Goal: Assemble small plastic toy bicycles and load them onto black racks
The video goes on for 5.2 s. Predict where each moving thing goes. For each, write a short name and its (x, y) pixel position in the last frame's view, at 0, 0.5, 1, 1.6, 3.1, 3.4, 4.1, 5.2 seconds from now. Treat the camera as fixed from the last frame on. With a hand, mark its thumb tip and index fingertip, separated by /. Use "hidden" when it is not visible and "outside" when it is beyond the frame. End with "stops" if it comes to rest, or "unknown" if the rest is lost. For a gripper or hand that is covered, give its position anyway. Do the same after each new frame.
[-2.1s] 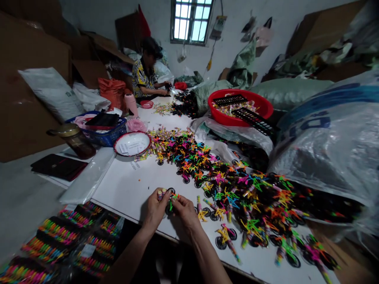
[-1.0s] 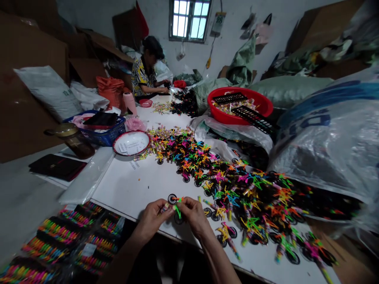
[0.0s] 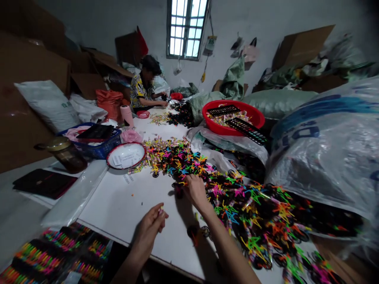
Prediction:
orange and yellow toy bicycle: (182, 186) (168, 210) (183, 193) (171, 219) hidden hidden hidden hidden
green and yellow toy bicycle: hidden hidden (158, 204) (158, 204) (158, 204) (158, 204) (154, 208) (171, 219)
left hand: (165, 209)/(163, 204) (160, 215)/(160, 211) (163, 212)/(164, 210) (167, 218)/(168, 213) (144, 173)/(140, 171) (143, 175)/(139, 174) (131, 195)/(130, 195) (160, 223)/(163, 225)
right hand: (184, 186)/(184, 183) (171, 210)/(169, 204) (180, 194)/(179, 187) (172, 212)/(172, 201) unknown

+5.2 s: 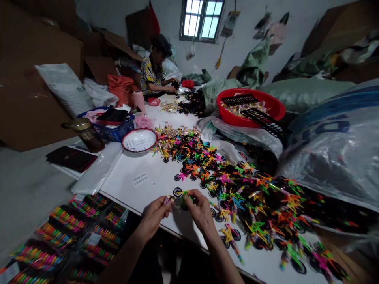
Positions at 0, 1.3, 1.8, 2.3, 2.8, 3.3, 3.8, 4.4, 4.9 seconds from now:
green and yellow toy bicycle: (182, 197) (183, 209) (182, 203) hidden hidden hidden hidden hidden hidden
orange and pink toy bicycle: hidden hidden hidden (188, 167) (184, 179) (183, 198) (184, 201) (181, 200) hidden
second bunch of small candy tubes: (168, 201) (169, 205) (174, 204) (164, 190) (176, 183) (174, 192) (176, 199) hidden hidden
left hand: (172, 200)/(174, 202) (177, 208)/(177, 207) (178, 205)/(179, 203) (172, 190)/(170, 187) (185, 183)/(182, 188) (181, 187)/(177, 196) (181, 199)/(185, 199) (182, 202)/(182, 204) (162, 147)/(161, 145)
right hand: (182, 196)/(183, 200) (186, 205)/(187, 211) (190, 197)/(193, 204) (191, 166)/(186, 167) (190, 178)/(188, 175) (183, 192)/(185, 201) (185, 194)/(187, 203) (181, 196)/(184, 204) (213, 205)/(212, 196)

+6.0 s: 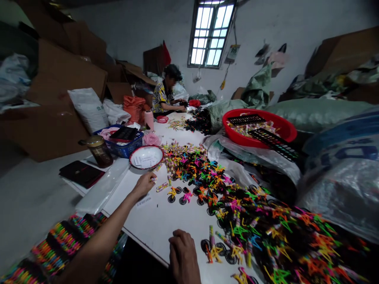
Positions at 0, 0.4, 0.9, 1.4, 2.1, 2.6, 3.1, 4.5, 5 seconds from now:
pink toy bicycle: (187, 197) (187, 197) (187, 197) (187, 197) (187, 197) (187, 197) (187, 197) (175, 225) (182, 228)
yellow toy bicycle: (174, 193) (174, 193) (174, 193) (174, 193) (172, 209) (180, 223) (179, 237) hidden hidden
third bunch of small candy tubes: (161, 186) (161, 186) (161, 186) (161, 194) (146, 225) (150, 237) (166, 243) (162, 216) (165, 225)
left hand: (152, 181)/(156, 178) (157, 181)/(158, 180) (164, 181)/(163, 182) (159, 194)/(165, 197) (157, 223)/(156, 218) (167, 233)/(165, 228) (177, 241)/(176, 242) (174, 216)/(171, 215) unknown
right hand: (175, 244)/(169, 242) (174, 245)/(168, 242) (175, 245)/(169, 242) (179, 233)/(173, 234) (173, 220)/(171, 214) (184, 225)/(182, 233) (181, 235)/(183, 243) (177, 223)/(178, 225) (183, 223)/(186, 232)

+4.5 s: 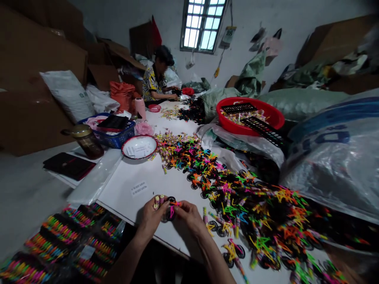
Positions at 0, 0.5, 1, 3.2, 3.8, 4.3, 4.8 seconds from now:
green and orange toy bicycle: hidden hidden hidden (192, 183) (192, 193) (186, 212) (186, 219)
third bunch of small candy tubes: (159, 201) (161, 209) (164, 217) hidden (168, 199) (169, 212) (171, 218)
right hand: (173, 207)/(173, 209) (179, 206)/(181, 214) (173, 211)/(177, 219) (192, 181)/(189, 182) (191, 187)/(192, 191) (186, 202)/(188, 209) (186, 208)/(189, 216)

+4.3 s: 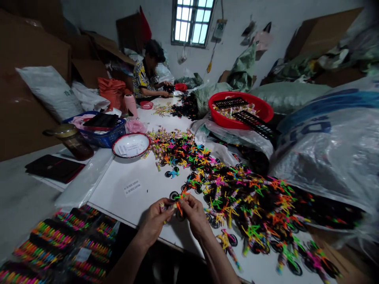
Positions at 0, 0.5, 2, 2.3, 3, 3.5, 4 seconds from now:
orange toy bicycle with green fork: hidden (178, 199) (176, 203) (172, 195) (183, 213) (187, 222) (215, 194)
third bunch of small candy tubes: (163, 208) (166, 214) (162, 207) (158, 198) (166, 215) (166, 220) (158, 207)
left hand: (175, 206)/(174, 204) (177, 211)/(174, 212) (168, 200)/(167, 201) (164, 197)/(160, 193) (178, 214)/(178, 213) (181, 219)/(180, 222) (168, 202)/(169, 202)
right hand: (179, 197)/(182, 204) (180, 203)/(183, 210) (183, 204)/(178, 199) (174, 201)/(174, 205) (184, 209)/(186, 217) (189, 217)/(191, 225) (220, 192)/(217, 195)

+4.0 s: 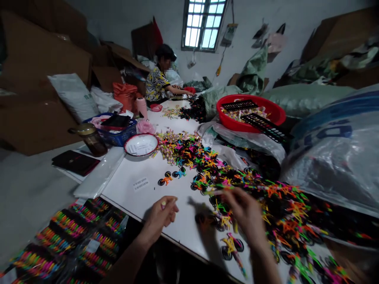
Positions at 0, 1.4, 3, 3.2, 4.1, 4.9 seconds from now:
orange toy bicycle: (165, 179) (173, 209) hidden hidden hidden hidden
blue toy bicycle: (179, 173) (179, 173) (179, 173) (179, 173) (168, 196) (174, 217)
fourth bunch of small candy tubes: hidden hidden (172, 172) (171, 172) (148, 209) (159, 214)
left hand: (174, 199)/(175, 201) (171, 210)/(175, 209) (171, 176)/(171, 175) (171, 174)/(172, 175) (157, 205)/(158, 204) (170, 216)/(169, 219)
right hand: (225, 194)/(223, 197) (173, 203)/(176, 209) (178, 221)/(173, 219) (183, 194)/(178, 191) (168, 196)/(170, 198) (175, 211)/(178, 219)

